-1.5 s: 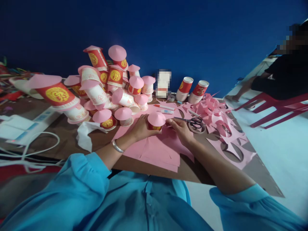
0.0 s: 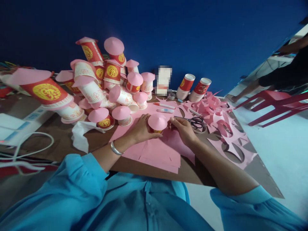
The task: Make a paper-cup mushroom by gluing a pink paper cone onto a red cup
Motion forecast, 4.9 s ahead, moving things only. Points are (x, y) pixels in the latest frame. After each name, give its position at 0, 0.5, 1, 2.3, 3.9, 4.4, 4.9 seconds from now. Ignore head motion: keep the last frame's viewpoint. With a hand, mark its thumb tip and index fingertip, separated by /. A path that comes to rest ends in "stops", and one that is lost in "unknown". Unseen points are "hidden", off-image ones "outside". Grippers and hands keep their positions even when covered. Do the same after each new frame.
red paper cup with pink cone cap: (157, 123) (158, 118) (136, 136) (110, 141) stops
white face mask: (81, 134) (81, 134) (81, 134) (82, 137) hidden (95, 184) (88, 135)
left hand: (161, 136)/(154, 117) (160, 128)/(155, 112) (140, 144)/(134, 127) (71, 142)/(78, 138) unknown
right hand: (170, 118)/(169, 125) (161, 130)/(162, 130) (161, 132)/(159, 129) (163, 131)/(159, 128) (163, 131)/(160, 126) stops

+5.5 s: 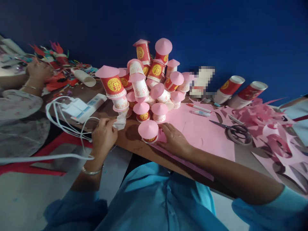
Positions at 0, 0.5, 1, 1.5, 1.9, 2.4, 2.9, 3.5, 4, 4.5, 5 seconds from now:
red paper cup with pink cone cap: (149, 132) (140, 131) (127, 120) (127, 118) stops
white face mask: (121, 120) (112, 125) stops
pink paper sheet with scalloped cut edge: (212, 138) (212, 138) (212, 138) (212, 138) (212, 138) (212, 138) (212, 138) (212, 138) (212, 138) (216, 142) (217, 145)
left hand: (113, 127)/(116, 120) (139, 141)/(130, 126) (132, 126)/(124, 121) (129, 127)/(122, 123) (134, 131)/(133, 128) (183, 130)/(185, 132) (183, 126)/(188, 126) (183, 125)/(188, 124) (184, 125)/(186, 126) (189, 131)/(189, 123) (186, 127)/(187, 127)
right hand: (155, 142)/(155, 127) (142, 142)/(143, 126) (153, 148)/(149, 142) outside unknown

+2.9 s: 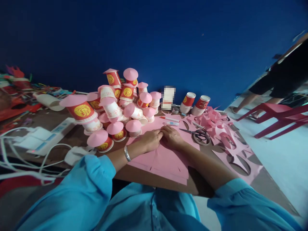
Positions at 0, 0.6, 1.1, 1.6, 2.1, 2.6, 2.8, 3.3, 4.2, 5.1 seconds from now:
pink paper sheet with scalloped cut edge: (182, 142) (182, 142) (182, 142) (181, 149) (182, 152) (182, 156) (182, 157) (183, 159) (188, 145) (218, 135)
left hand: (157, 138)/(162, 138) (158, 138)/(162, 136) (158, 138)/(161, 137) (163, 142)/(162, 135) (160, 139)/(161, 139) (160, 135)/(162, 135) (160, 135)/(162, 134) (160, 135)/(162, 134) (160, 132)/(159, 121) (174, 152)/(174, 140)
right hand: (159, 136)/(158, 135) (161, 136)/(159, 135) (169, 129)/(166, 129) (169, 137)/(170, 132) (172, 134)/(171, 133) (170, 136)/(164, 135) (171, 142)/(164, 134) (175, 144)/(168, 135) (186, 127)/(187, 127) (221, 119)/(222, 115)

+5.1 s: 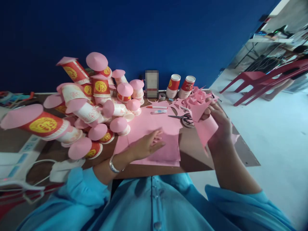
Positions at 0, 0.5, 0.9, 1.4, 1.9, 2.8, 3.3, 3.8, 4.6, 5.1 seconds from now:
pink paper sheet with scalloped cut edge: (204, 123) (169, 129) (163, 130) (156, 130) stops
left hand: (165, 144)/(164, 131) (159, 139)/(157, 139) unknown
right hand: (207, 107)/(207, 102) (186, 109)/(185, 105) (176, 129)/(174, 125) (166, 112)/(164, 110) (160, 115)/(157, 111) (162, 113)/(160, 111) (161, 112)/(159, 108) (160, 113)/(159, 110) (156, 96)/(152, 89) (159, 110)/(159, 109)

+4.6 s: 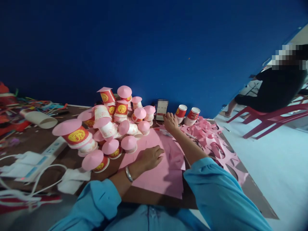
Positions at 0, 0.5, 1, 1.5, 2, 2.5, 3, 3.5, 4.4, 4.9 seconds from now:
white face mask: (73, 180) (73, 180) (73, 180) (73, 180) (69, 173) (70, 160) stops
metal bangle ring: (194, 148) (194, 148) (194, 148) (194, 148) (194, 148) (194, 148) (194, 148) (194, 146) (156, 155) (156, 156)
left hand: (161, 156)/(163, 153) (162, 160)/(163, 158) (123, 175)/(126, 173) (84, 187)/(82, 182) (62, 178)/(64, 174) (74, 169)/(73, 159) (92, 180)/(94, 176) (132, 170)/(137, 167) (146, 162)/(147, 162) (146, 162)/(149, 160)
right hand: (164, 120)/(162, 113) (167, 134)/(166, 132) (166, 142)/(166, 142) (166, 143)/(166, 143) (166, 143)/(166, 142) (166, 142)/(166, 142) (165, 143)/(166, 142) (195, 152)/(195, 153) (163, 160)/(163, 165) (173, 155)/(172, 155)

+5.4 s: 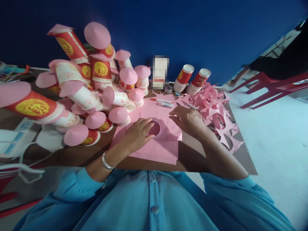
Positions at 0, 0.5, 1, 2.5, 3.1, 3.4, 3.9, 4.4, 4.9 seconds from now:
white pen: (164, 101) (164, 101) (164, 101) (172, 94) (164, 105) (168, 109) (173, 110) (160, 108) (151, 112)
small red pen cap: (153, 99) (153, 99) (153, 99) (151, 116) (160, 109) (165, 113) (165, 112) hidden hidden
left hand: (152, 134)/(155, 124) (157, 125)/(159, 124) (154, 119)/(157, 119) (151, 117)/(146, 114) (153, 122)/(153, 117) (150, 135)/(152, 123) (154, 137)/(153, 124) stops
right hand: (171, 116)/(170, 115) (170, 101)/(168, 101) (170, 101)/(168, 102) (168, 101)/(171, 96) (161, 110)/(160, 107) (165, 113)/(164, 111) (170, 112)/(167, 109) (155, 106)/(160, 108) (149, 110)/(151, 110)

